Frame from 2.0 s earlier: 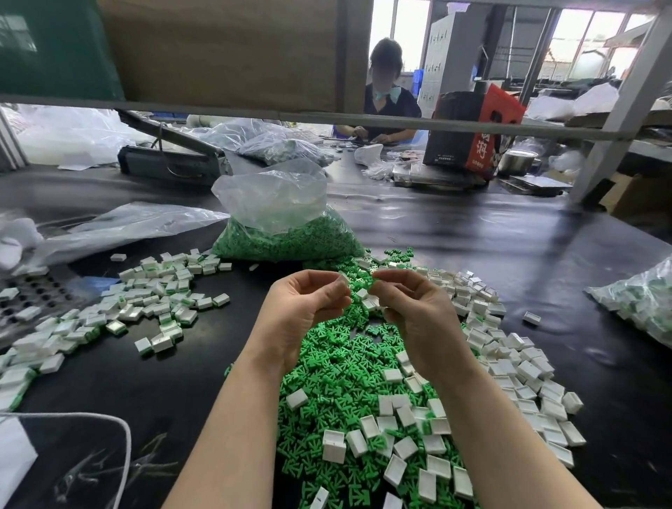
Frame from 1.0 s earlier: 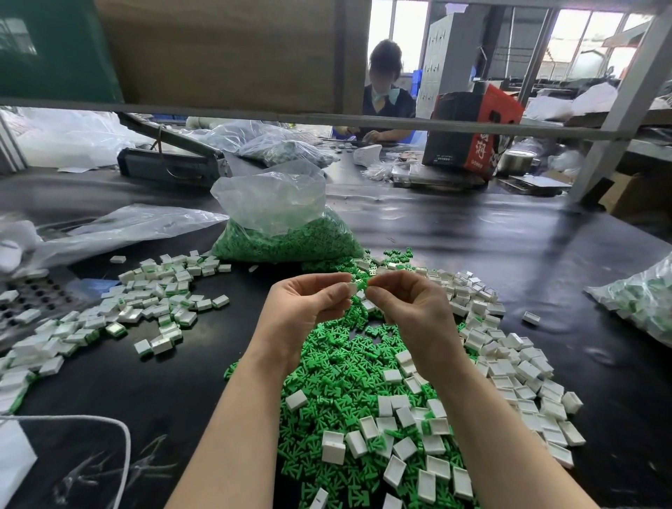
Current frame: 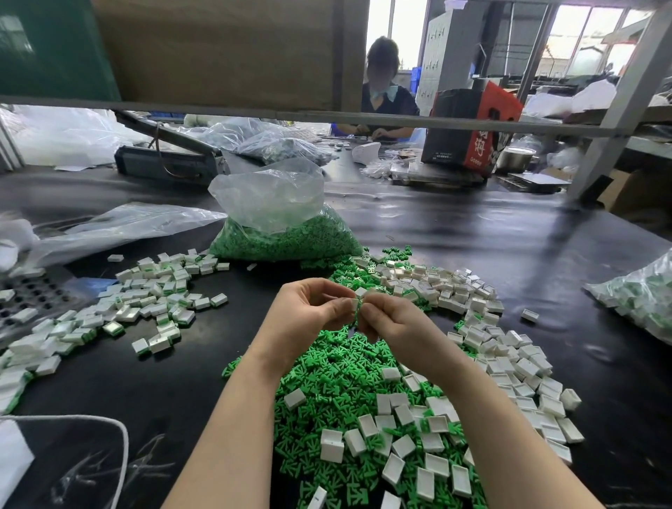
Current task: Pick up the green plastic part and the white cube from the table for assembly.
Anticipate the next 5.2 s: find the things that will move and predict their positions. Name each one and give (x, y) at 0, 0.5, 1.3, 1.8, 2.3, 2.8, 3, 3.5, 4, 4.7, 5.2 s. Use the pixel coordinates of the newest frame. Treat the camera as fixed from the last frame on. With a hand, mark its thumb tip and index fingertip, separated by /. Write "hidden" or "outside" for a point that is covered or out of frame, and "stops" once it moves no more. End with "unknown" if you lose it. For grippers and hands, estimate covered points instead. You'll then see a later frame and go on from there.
white plastic cube shell: (355, 305) (355, 311) (354, 315) (355, 319) (355, 324) (356, 316) (358, 315) (355, 310) (352, 305) (353, 312) (354, 318)
left hand: (354, 304)/(356, 298) (355, 312)/(356, 308) (355, 314)/(353, 328) (355, 325)/(351, 342) (357, 321)/(350, 338) (355, 310)/(352, 331) (359, 310)/(354, 329) (359, 317)/(350, 333) (353, 301)/(345, 323) (350, 302)/(351, 323) (354, 308)/(352, 330)
right hand: (359, 306)/(363, 329) (357, 316)/(366, 336) (357, 317)/(367, 337) (356, 330)/(375, 349) (357, 325)/(372, 346) (361, 317)/(368, 339) (361, 319)/(373, 339) (356, 325)/(372, 344) (364, 311)/(371, 324) (356, 309)/(359, 325) (355, 317)/(363, 338)

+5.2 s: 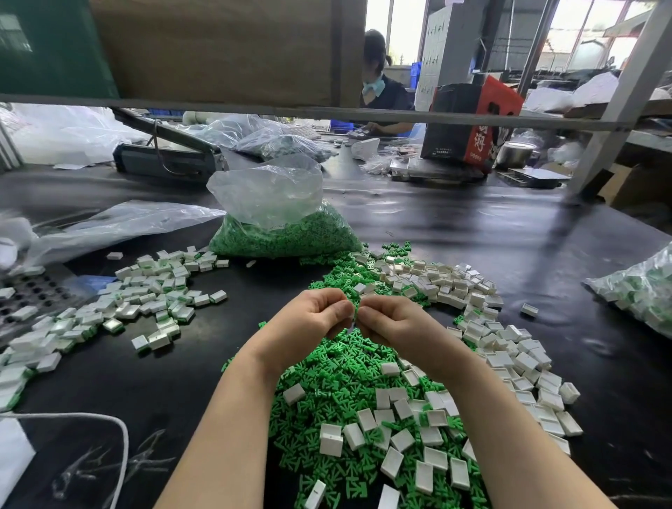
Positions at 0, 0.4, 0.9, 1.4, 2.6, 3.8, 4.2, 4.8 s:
left hand: (353, 303)/(351, 325) (354, 308)/(351, 328) (351, 308)/(350, 327) (346, 311)/(356, 313) (356, 306)/(369, 302) stops
right hand: (354, 312)/(362, 333) (353, 317)/(363, 336) (352, 316)/(361, 335) (345, 316)/(352, 339) (363, 293)/(338, 311) (364, 293)/(339, 313) (365, 291)/(341, 315) (365, 295)/(343, 318)

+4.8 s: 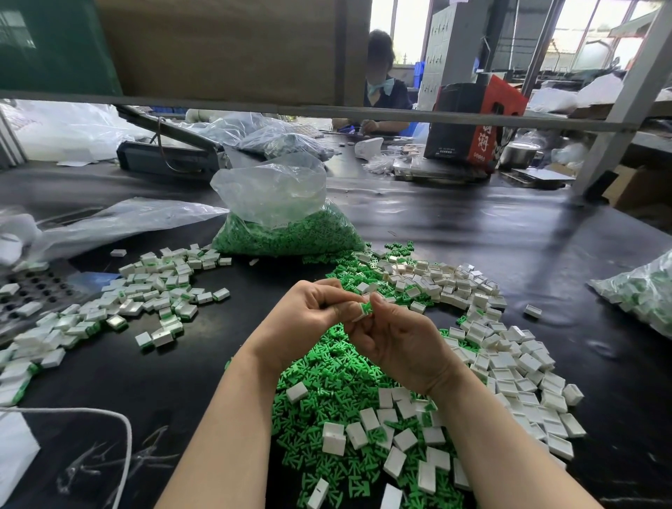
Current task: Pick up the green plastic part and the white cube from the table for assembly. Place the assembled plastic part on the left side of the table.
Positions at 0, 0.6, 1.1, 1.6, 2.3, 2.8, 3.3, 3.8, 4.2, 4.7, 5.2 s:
white plastic cube shell: (364, 306) (361, 320) (336, 401) stops
small green plastic part: (366, 307) (364, 321) hidden hidden hidden hidden hidden hidden hidden hidden hidden
white plastic cube shell: hidden hidden hidden hidden (384, 303) (356, 296) (350, 285) (344, 296) (349, 293) (355, 289) (362, 284)
small green plastic part: hidden hidden hidden hidden hidden hidden hidden (372, 292) (367, 289) (358, 292) (379, 273)
left hand: (361, 310)/(373, 302) (362, 325)/(369, 319) (345, 309)/(356, 301) (344, 310)/(354, 305) (375, 328)/(379, 302) (370, 305)/(370, 291) (362, 292)/(356, 285) (349, 299)/(348, 292) (373, 304)/(370, 301) (368, 302)/(366, 301) (360, 286)/(360, 281)
right hand: (369, 294)/(347, 317) (361, 312)/(340, 332) (351, 412)/(322, 388) (435, 335)/(434, 318) (384, 306)/(391, 302) (348, 349)/(341, 329) (358, 339)/(352, 330) (373, 295)/(375, 285) (367, 286)/(375, 273) (360, 292)/(356, 285) (384, 273)/(380, 273)

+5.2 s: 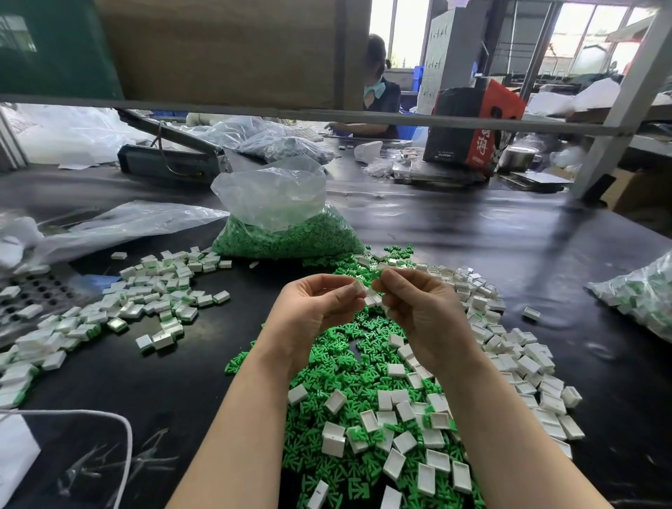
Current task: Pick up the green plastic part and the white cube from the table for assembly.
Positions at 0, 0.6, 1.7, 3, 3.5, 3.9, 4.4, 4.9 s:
white plastic cube shell: (361, 287) (349, 289) (332, 288) (348, 289) (360, 285) stops
small green plastic part: (378, 276) (367, 300) hidden hidden hidden hidden hidden hidden
small green plastic part: hidden hidden hidden (383, 287) (377, 283) (374, 283) (369, 286) (376, 279)
left hand: (360, 288)/(360, 284) (349, 289)/(348, 286) (333, 289)/(333, 285) (349, 292)/(348, 287) (361, 288)/(361, 285) stops
right hand: (384, 276)/(379, 276) (370, 307)/(364, 297) (347, 361)/(347, 367) (386, 293)/(384, 286) (380, 288)/(383, 281) (378, 286)/(379, 282) (374, 289)/(375, 286) (381, 281)/(381, 279)

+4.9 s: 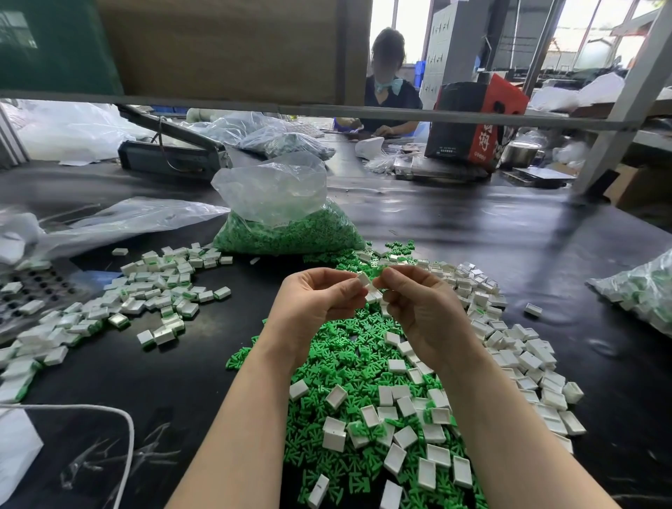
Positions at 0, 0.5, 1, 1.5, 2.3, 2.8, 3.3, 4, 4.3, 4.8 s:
white plastic cube shell: (363, 280) (363, 280) (361, 290) (363, 304) (364, 309) (363, 316) (359, 311) (372, 289) stops
small green plastic part: (377, 275) (370, 277) (366, 290) (367, 302) (367, 308) hidden hidden (376, 289) stops
left hand: (363, 283)/(362, 280) (363, 284)/(360, 281) (359, 289)/(356, 287) (360, 302)/(362, 320) (365, 309)/(359, 326) (362, 315)/(358, 330) (360, 311)/(359, 325) (372, 290)/(379, 287) (372, 286)/(381, 281) (371, 285)/(380, 279)
right hand: (382, 276)/(382, 274) (372, 283)/(374, 284) (367, 287)/(370, 297) (368, 303)/(374, 322) (365, 310)/(379, 331) (365, 319)/(377, 337) (361, 314)/(370, 336) (381, 271)/(351, 302) (382, 268)/(356, 291) (382, 270)/(352, 289)

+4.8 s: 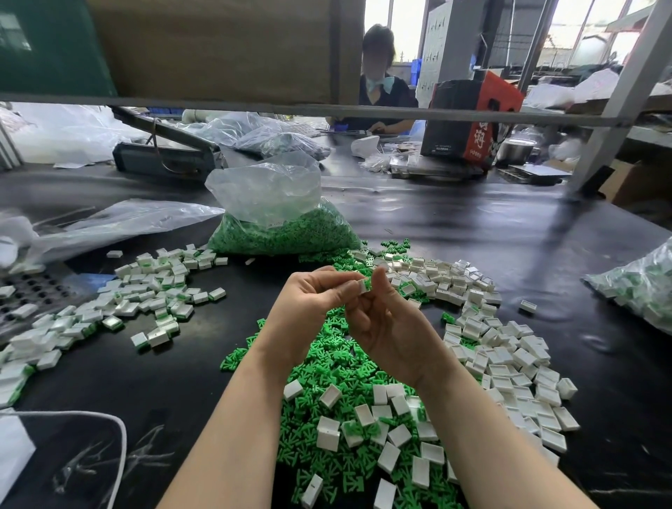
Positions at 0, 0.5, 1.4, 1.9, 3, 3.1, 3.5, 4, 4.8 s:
small green plastic part: (368, 283) (369, 286) (362, 288) hidden hidden hidden hidden hidden (362, 301)
left hand: (364, 284)/(373, 278) (366, 287)/(374, 285) (361, 290)/(368, 290) (352, 299)/(362, 302) (357, 296)/(370, 297) (357, 299)/(368, 303) (356, 305)/(360, 313) (363, 299)/(361, 302) (359, 300)/(364, 304)
right hand: (374, 269)/(345, 289) (375, 266)/(346, 295) (367, 271)/(341, 297) (351, 281)/(331, 288) (357, 281)/(329, 290) (357, 281)/(337, 312) (355, 287)/(339, 328) (358, 280)/(338, 303) (356, 283)/(342, 312)

